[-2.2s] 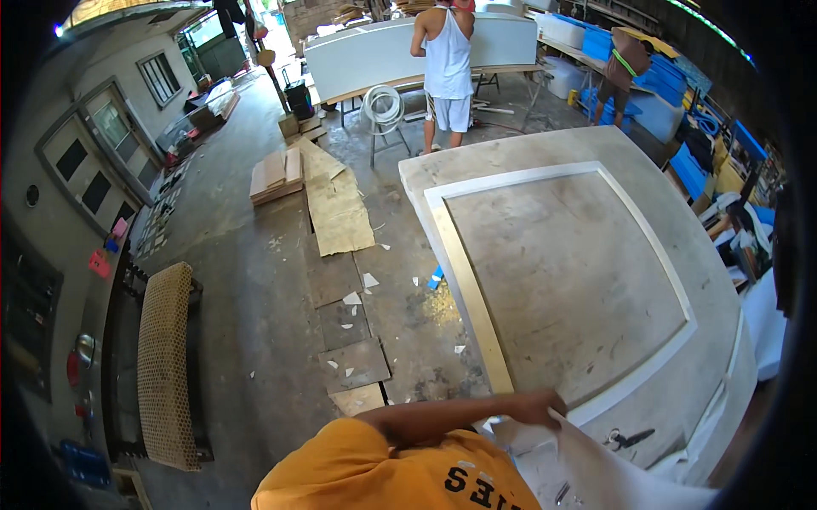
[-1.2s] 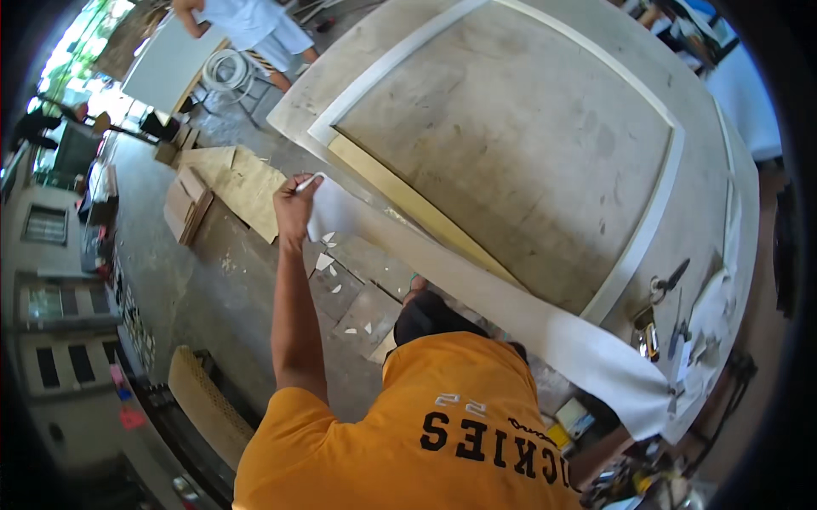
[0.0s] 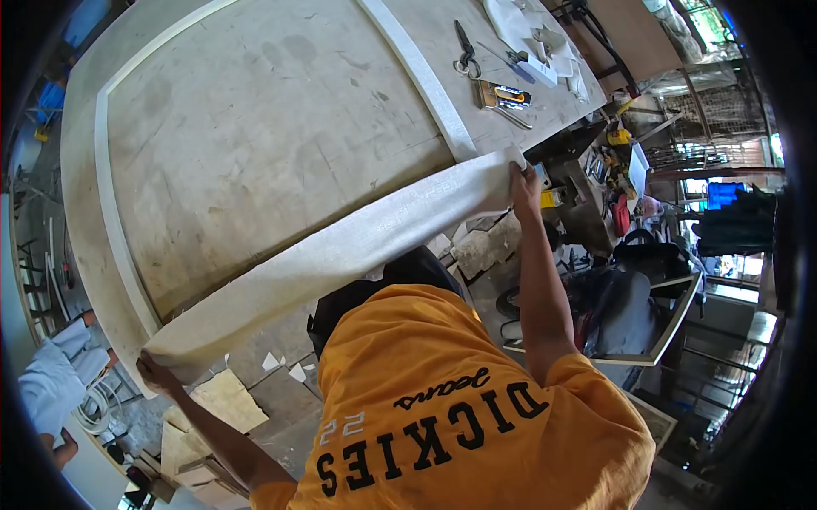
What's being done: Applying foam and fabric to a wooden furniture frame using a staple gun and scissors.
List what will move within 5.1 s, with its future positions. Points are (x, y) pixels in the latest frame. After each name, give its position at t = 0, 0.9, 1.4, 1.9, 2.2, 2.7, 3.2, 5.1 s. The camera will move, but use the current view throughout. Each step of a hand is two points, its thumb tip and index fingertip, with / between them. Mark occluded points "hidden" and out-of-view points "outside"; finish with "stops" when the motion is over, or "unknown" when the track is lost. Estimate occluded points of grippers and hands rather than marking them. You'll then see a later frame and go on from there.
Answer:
rectangular wooden frame: (274, 147) (274, 147) (175, 41) hidden hidden hidden hidden hidden
white fabric strip: (338, 255) (308, 260) (254, 229) hidden hidden hidden hidden hidden
right hand: (511, 163)/(504, 163) (535, 129)/(524, 131) unknown

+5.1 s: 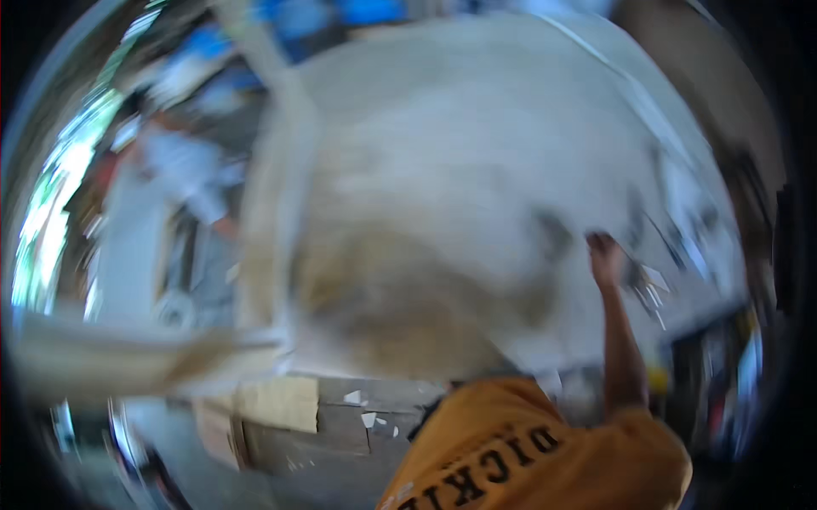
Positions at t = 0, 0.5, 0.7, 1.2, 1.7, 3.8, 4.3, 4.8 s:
rectangular wooden frame: hidden hidden (166, 232) (103, 240) (85, 263) hidden (226, 206) (370, 233)
white fabric strip: hidden hidden (130, 334) (86, 358) (81, 365) hidden (170, 320) (383, 352)
metal staple gun with yellow grip: (648, 287) (653, 284) (623, 286) (360, 287) hidden (632, 283) stops
right hand: (590, 242)/(591, 241) (644, 294)/(646, 279) (658, 313)/(655, 301) (388, 295)/(389, 285) unknown

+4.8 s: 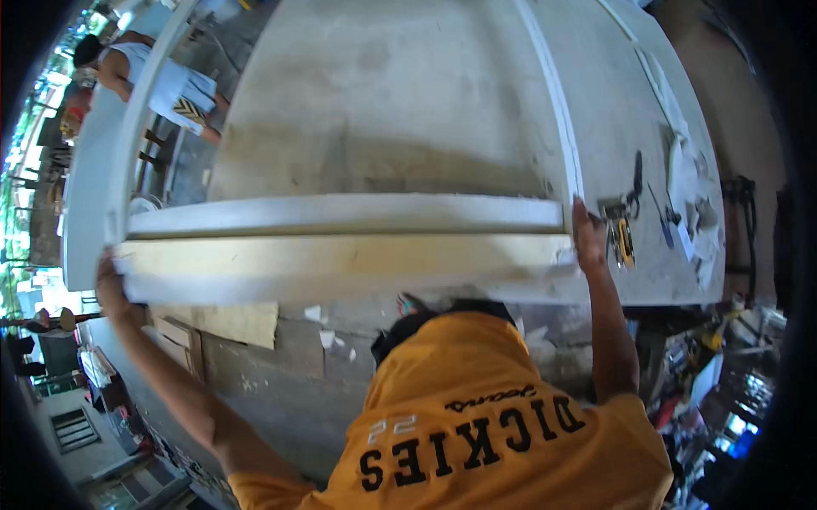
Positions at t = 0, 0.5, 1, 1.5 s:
rectangular wooden frame: (345, 108) (410, 146) (443, 149) (449, 152)
white fabric strip: (345, 252) (417, 251) (438, 253) (444, 252)
left hand: (95, 237)/(89, 232) (390, 264)/(384, 247) (524, 260)/(524, 237) (527, 259)/(524, 235)
right hand: (575, 204)/(571, 214) (578, 216)/(577, 224) (572, 233)/(570, 239) (575, 237)/(575, 243)

